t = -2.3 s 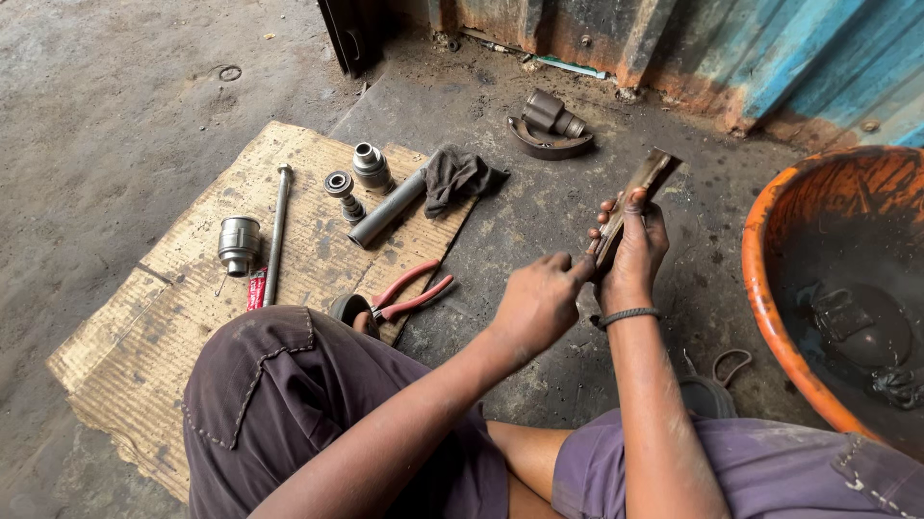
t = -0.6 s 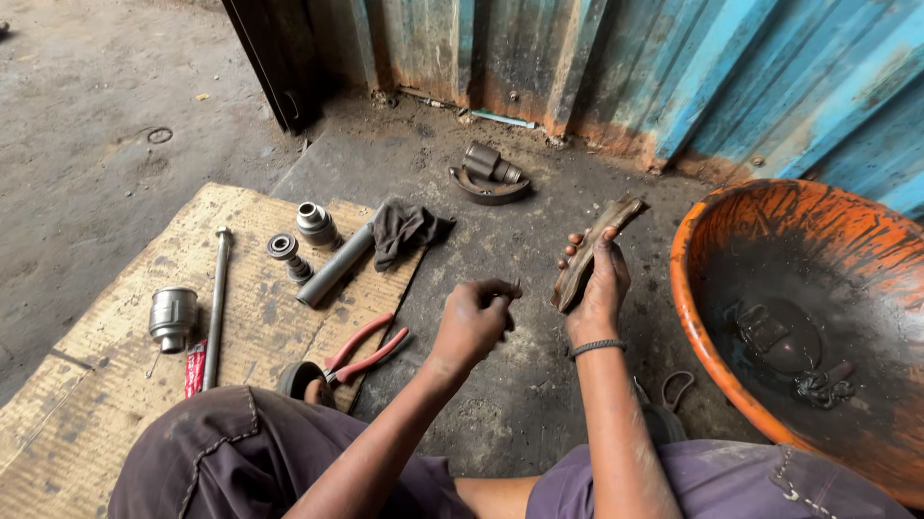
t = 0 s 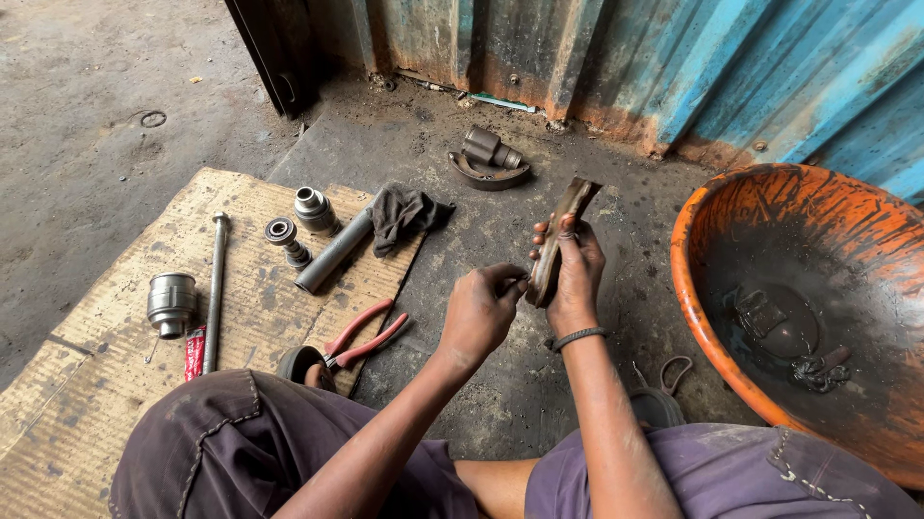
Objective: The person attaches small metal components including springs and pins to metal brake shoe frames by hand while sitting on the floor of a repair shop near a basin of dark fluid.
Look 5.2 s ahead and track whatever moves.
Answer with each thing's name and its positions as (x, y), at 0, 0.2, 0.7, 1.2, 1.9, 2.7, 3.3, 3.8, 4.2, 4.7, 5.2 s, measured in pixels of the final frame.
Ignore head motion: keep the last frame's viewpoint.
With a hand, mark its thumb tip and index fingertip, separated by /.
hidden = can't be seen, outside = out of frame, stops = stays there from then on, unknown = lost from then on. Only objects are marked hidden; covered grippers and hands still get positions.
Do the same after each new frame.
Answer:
curved metal brake shoe: (559, 239) (554, 238) (564, 241) (568, 236) (572, 235) (572, 238) (572, 237) (550, 242) (562, 244) (589, 235) (592, 232)
thin metal hand tool: (518, 287) (518, 316) (536, 275) (537, 287) (539, 293) (536, 292) (533, 291) (520, 280) (510, 272) (497, 263) (553, 292)
left hand: (526, 280)/(526, 273) (521, 290)/(511, 276) (516, 316)/(545, 285) (520, 326)/(534, 295) (529, 319)/(540, 302) (497, 315)/(511, 297) (526, 311)/(529, 304) (520, 295)/(516, 288) (522, 307)/(520, 298) (497, 264)/(500, 258) (554, 307)/(553, 294)
right hand: (560, 222)/(555, 220) (563, 218)/(550, 218) (566, 220)/(560, 214) (575, 216)/(565, 215) (580, 216)/(570, 216) (579, 216)/(571, 217) (584, 216)/(571, 218) (552, 229)/(539, 229) (568, 225)/(556, 226) (594, 217)/(589, 215) (601, 212)/(590, 212)

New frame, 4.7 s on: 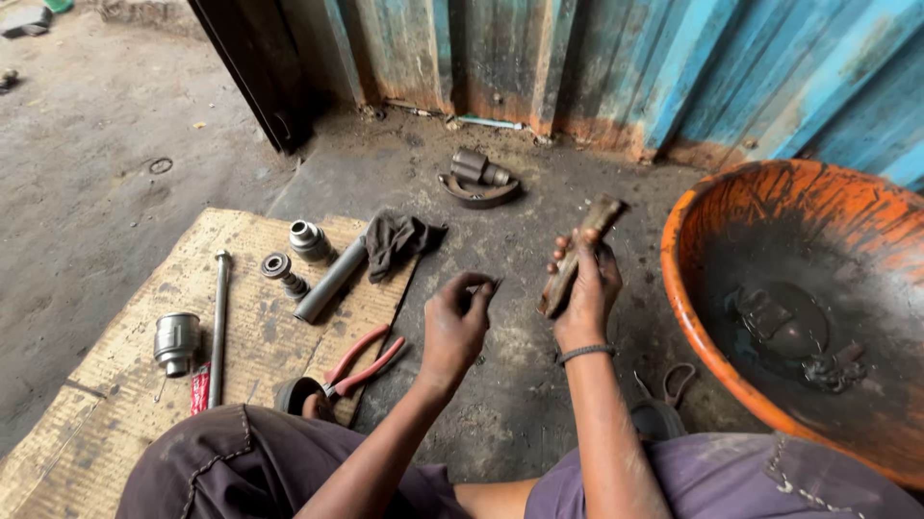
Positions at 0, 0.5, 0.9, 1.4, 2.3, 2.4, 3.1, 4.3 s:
curved metal brake shoe: (579, 255) (582, 252) (557, 259) (559, 257) (581, 245) (574, 246) (554, 261) (566, 261)
thin metal hand tool: (488, 287) (544, 314) (533, 297) (531, 304) (529, 292) hidden hidden hidden
left hand: (487, 288)/(491, 282) (545, 329)/(545, 316) (525, 337)/(537, 315) (513, 359)/(528, 302) (503, 320)/(523, 280) (529, 313)/(550, 282) (516, 334)/(534, 310) (524, 351)/(541, 318)
right hand: (583, 237)/(579, 235) (588, 232)/(579, 232) (559, 240)/(550, 238) (563, 236)/(556, 240) (599, 226)/(582, 225) (584, 226)/(572, 229) (552, 248)/(543, 251) (571, 245)/(556, 248)

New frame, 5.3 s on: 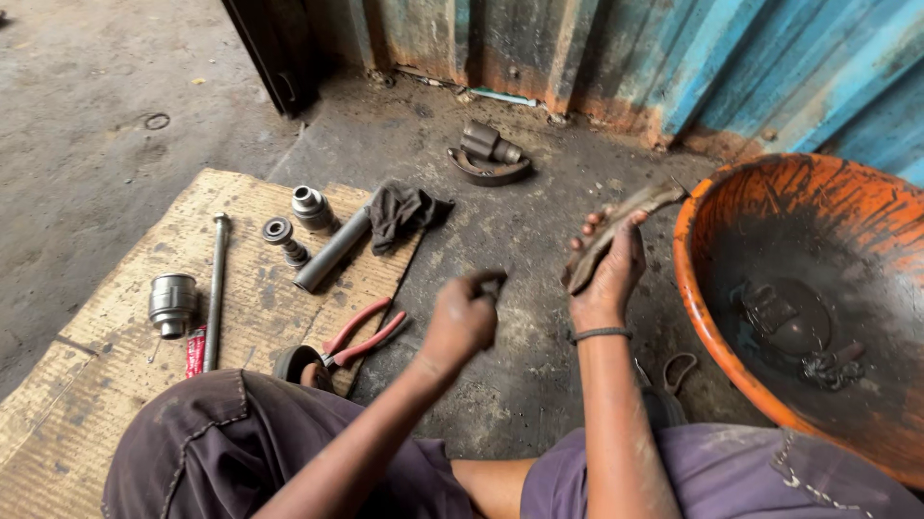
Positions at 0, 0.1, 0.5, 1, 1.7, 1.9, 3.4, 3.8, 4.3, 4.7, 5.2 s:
curved metal brake shoe: (614, 232) (606, 227) (578, 232) (569, 232) (553, 237) (558, 232) (546, 242) (551, 243) (574, 229) (571, 230) (556, 235)
thin metal hand tool: (494, 296) (505, 291) (532, 311) (531, 301) (529, 288) (533, 282) hidden hidden hidden (504, 281) (518, 303)
left hand: (491, 290)/(507, 275) (499, 287)/(513, 268) (526, 293)/(544, 278) (524, 304)/(537, 274) (511, 332)/(527, 302) (510, 334)/(530, 300) (509, 326)/(534, 295) (512, 322)/(526, 293) (456, 290)/(475, 262) (495, 273)/(496, 272) (515, 284)/(504, 260)
right hand: (636, 215)/(611, 214) (622, 210)/(602, 211) (590, 211)/(573, 216) (573, 212)/(561, 221) (556, 216)/(543, 224) (559, 212)/(547, 221) (548, 222)/(533, 233) (557, 224)/(539, 231) (584, 209)/(568, 214) (581, 210)/(565, 216) (562, 213)/(550, 218)

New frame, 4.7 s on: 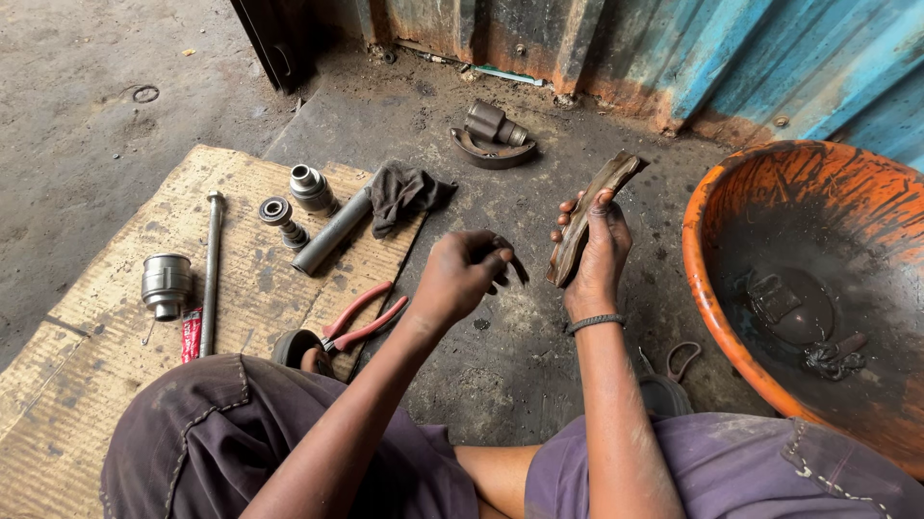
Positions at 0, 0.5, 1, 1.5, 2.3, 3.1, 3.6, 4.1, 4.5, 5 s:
curved metal brake shoe: (588, 215) (573, 219) (572, 217) (571, 215) (568, 222) (560, 225) (555, 227) (549, 229) (562, 223) (561, 223)
thin metal hand tool: (515, 265) (529, 288) hidden hidden hidden (535, 272) stops
left hand: (507, 256)/(507, 255) (527, 269)/(516, 244) (537, 298)/(547, 276) (533, 300)/(544, 278) (529, 278)/(536, 262) (507, 319)/(544, 287) (505, 313)/(535, 290) (503, 295)/(540, 266) (525, 287)/(538, 270) (521, 298)/(532, 280)
right hand: (600, 194)/(582, 200) (581, 196)/(566, 202) (575, 197)/(563, 203) (575, 194)/(557, 198) (578, 199)/(562, 205) (558, 201)/(551, 213) (550, 204)/(545, 213) (544, 209)/(538, 215) (561, 203)/(552, 209) (563, 202)/(552, 211)

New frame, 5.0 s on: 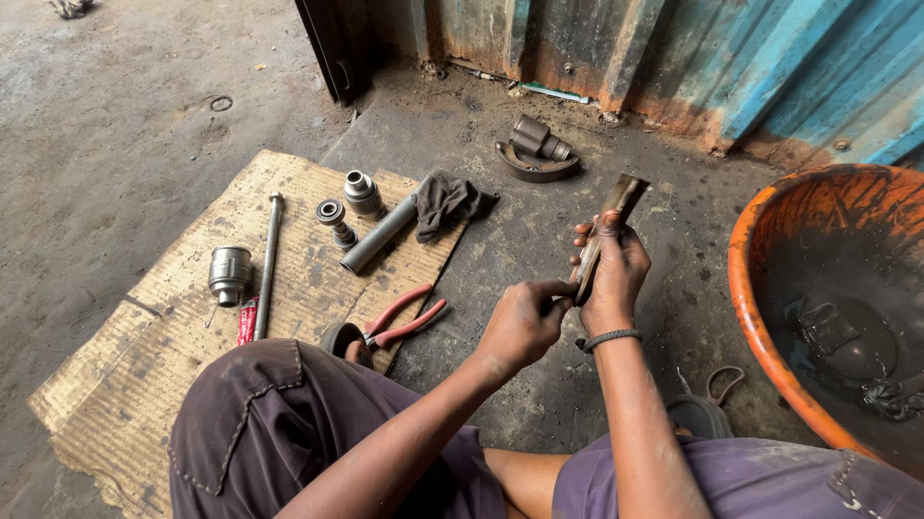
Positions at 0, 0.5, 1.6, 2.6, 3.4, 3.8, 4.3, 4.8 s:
curved metal brake shoe: (603, 236) (610, 238) (598, 243) (658, 226) (628, 230) (608, 237) (585, 249) (627, 237)
thin metal hand tool: (570, 281) hidden hidden (522, 289) (569, 279) (570, 280) (551, 293) (558, 270)
left hand: (560, 308)/(572, 291) (562, 295)/(574, 278) (559, 287)/(565, 281) (539, 305)/(534, 292) (559, 286)/(563, 281) (566, 280)/(559, 290) (547, 291)/(538, 298) (557, 268)/(545, 277)
right hand: (607, 216)/(595, 225) (613, 219)/(602, 225) (605, 221)/(594, 222) (672, 211)/(652, 212) (644, 207)/(627, 212) (608, 213)/(604, 218) (586, 230)/(583, 235) (630, 215)/(622, 219)

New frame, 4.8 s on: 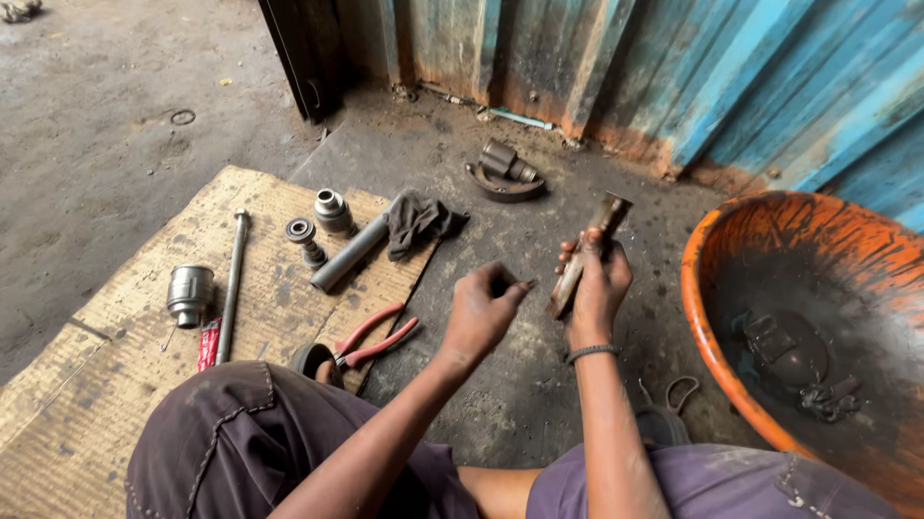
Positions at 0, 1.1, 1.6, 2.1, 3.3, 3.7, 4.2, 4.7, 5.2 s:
curved metal brake shoe: (588, 255) (561, 266) (582, 255) (572, 258) (561, 261) (558, 259) (573, 256) (622, 255) (608, 258)
thin metal hand tool: (524, 287) (535, 295) (541, 297) hidden hidden (518, 291) (530, 306) (533, 297) (536, 288)
left hand: (523, 285)/(512, 294) (533, 300)/(522, 302) (537, 294)/(526, 300) (543, 316)/(535, 316) (528, 308)/(520, 309) (528, 305)/(521, 304) (524, 311)/(516, 315) (502, 298)/(493, 300) (536, 288)/(534, 285)
right hand: (589, 236)/(583, 238) (563, 244)/(555, 248) (602, 235)/(577, 234) (580, 236)/(567, 236) (573, 244)/(550, 248) (568, 244)/(548, 247) (584, 235)/(570, 238) (633, 238)/(614, 241) (624, 240)/(604, 241)

